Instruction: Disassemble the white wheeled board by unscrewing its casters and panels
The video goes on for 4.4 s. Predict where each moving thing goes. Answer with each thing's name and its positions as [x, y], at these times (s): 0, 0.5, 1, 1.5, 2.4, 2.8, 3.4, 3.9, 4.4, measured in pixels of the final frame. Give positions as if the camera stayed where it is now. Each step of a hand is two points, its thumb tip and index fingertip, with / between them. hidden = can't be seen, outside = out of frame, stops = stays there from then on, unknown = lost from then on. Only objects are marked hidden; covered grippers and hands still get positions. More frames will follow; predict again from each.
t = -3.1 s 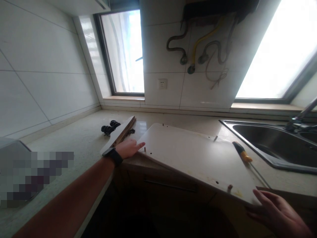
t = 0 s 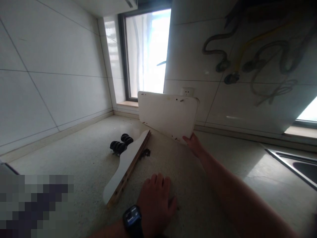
white rounded rectangular board: [167, 115] [161, 114] [161, 114] [160, 115] [158, 119] [157, 120] [156, 121] [154, 123] [153, 124]
left hand: [174, 198]/[171, 183] [173, 201]/[170, 185] [173, 201]/[170, 186] [173, 200]/[170, 185] [174, 200]/[171, 187] [174, 199]/[171, 185] [174, 200]/[171, 187] [174, 201]/[171, 185] [96, 217]/[114, 191]
right hand: [182, 136]/[184, 131] [176, 129]/[177, 128] [177, 128]/[179, 127] [176, 130]/[178, 129] [174, 132]/[176, 131] [174, 133]/[176, 131] [173, 133]/[175, 131] [173, 134]/[174, 134] [173, 136]/[174, 135]

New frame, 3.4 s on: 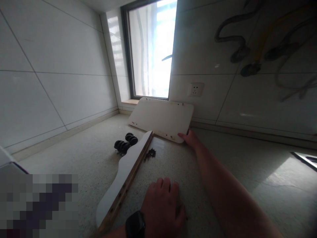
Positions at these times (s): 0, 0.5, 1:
left hand: [182, 208]/[178, 192] [182, 209]/[178, 190] [97, 222]/[117, 195]

